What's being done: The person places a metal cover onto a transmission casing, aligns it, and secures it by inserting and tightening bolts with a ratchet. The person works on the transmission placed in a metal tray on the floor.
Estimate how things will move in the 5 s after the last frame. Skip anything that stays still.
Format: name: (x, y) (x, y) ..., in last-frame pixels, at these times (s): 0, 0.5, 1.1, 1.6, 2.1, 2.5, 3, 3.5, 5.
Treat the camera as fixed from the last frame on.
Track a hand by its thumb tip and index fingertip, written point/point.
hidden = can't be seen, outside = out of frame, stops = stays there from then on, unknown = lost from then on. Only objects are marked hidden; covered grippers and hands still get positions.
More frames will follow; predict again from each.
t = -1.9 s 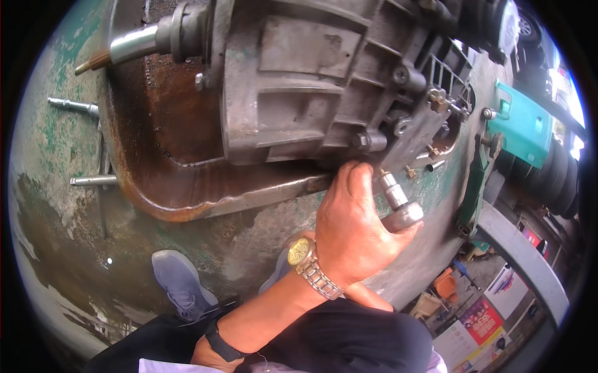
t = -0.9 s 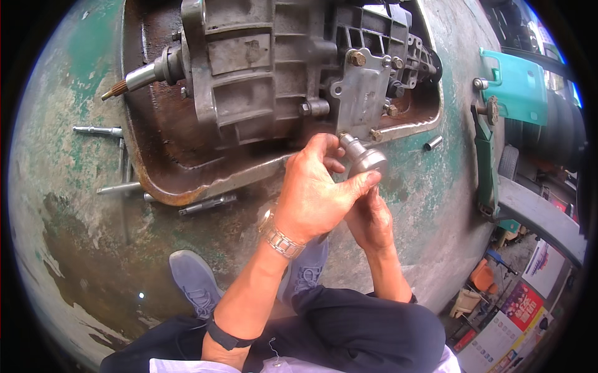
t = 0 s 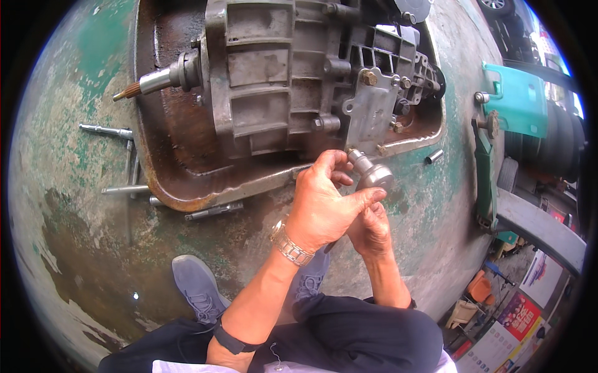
chrome ratchet wrench with socket: (373, 178) (373, 177) (400, 163) (379, 177) (395, 173) (383, 175) (388, 176) (385, 172) (289, 138)
left hand: (382, 195)/(352, 163) (378, 191)/(340, 150) (388, 185)/(349, 148) (387, 189)/(347, 150) (392, 185)/(346, 147) (393, 188)/(349, 149) (395, 181)/(345, 144) (390, 178)/(345, 147) (223, 118)/(196, 106)
right hand: (368, 209)/(350, 210) (331, 234)/(329, 230) (438, 127)/(442, 121) (310, 266)/(302, 242) (420, 151)/(425, 154) (304, 264)/(296, 243) (392, 175)/(391, 175) (406, 192)/(401, 182) (263, 201)/(267, 154)

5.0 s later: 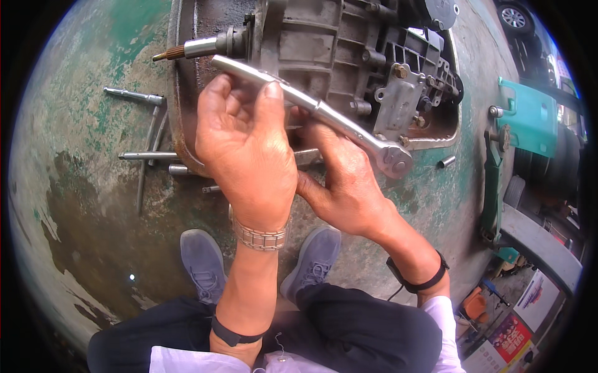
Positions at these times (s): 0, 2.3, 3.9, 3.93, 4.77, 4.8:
chrome ratchet wrench with socket: (327, 114) (407, 155) (409, 61) (410, 58) (397, 162) (395, 162)
left hand: (272, 84)/(244, 72) (257, 111)/(250, 106) (334, 152)/(328, 146) (346, 156)/(338, 148) (403, 164)/(368, 136) (403, 164)/(367, 137)
right hand: (291, 174)/(301, 129) (420, 112)/(428, 90) (401, 96)/(398, 62) (402, 92)/(399, 60) (389, 194)/(402, 177) (375, 205)/(392, 186)

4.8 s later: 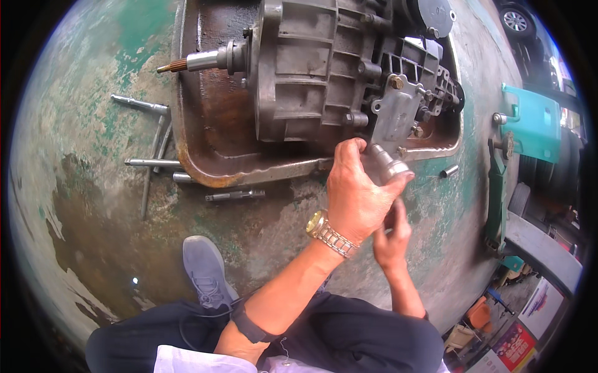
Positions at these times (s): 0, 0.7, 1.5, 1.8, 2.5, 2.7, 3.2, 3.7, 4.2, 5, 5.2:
chrome ratchet wrench with socket: (394, 173) (401, 45) (421, 139) (398, 165) (334, 159) (324, 147) (372, 114) (404, 99) (383, 138) (353, 189) (343, 193)
left hand: (401, 175)/(365, 147) (256, 111)/(248, 107) (395, 176)/(361, 163) (399, 167)/(369, 152) (267, 114)/(254, 110) (229, 105)/(203, 98) (363, 6)/(353, 7) (428, 35)/(400, 34) (473, 132)/(446, 120) (323, 192)/(335, 184) (334, 205)/(347, 211)
right hand: (375, 215)/(393, 196) (365, 106)/(383, 52) (446, 103)/(475, 87) (427, 173)/(429, 166) (289, 194)/(281, 145) (297, 174)/(284, 133) (306, 153)/(324, 89) (332, 148)/(331, 109) (441, 129)/(445, 107) (323, 209)/(320, 191) (323, 209)/(327, 171)

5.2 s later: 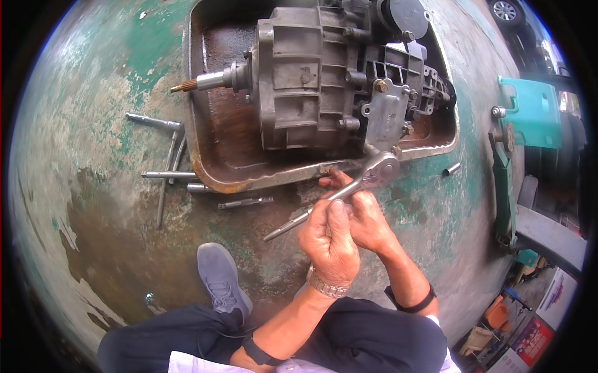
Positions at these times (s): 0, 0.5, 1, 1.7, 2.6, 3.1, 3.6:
chrome ratchet wrench with socket: (344, 193) (337, 195) (329, 190) (350, 201) (442, 122) (432, 114) (433, 104)
left hand: (334, 202)/(347, 208) (306, 207)/(332, 219) (284, 191)/(316, 198) (334, 219)/(351, 229) (405, 107)/(400, 87) (407, 105)/(406, 85) (409, 105)/(410, 87)
right hand: (327, 210)/(330, 176) (337, 209)/(335, 177) (349, 189)/(337, 174) (373, 183)/(353, 185) (437, 134)/(448, 122) (432, 127)/(437, 109) (420, 116)/(427, 99)

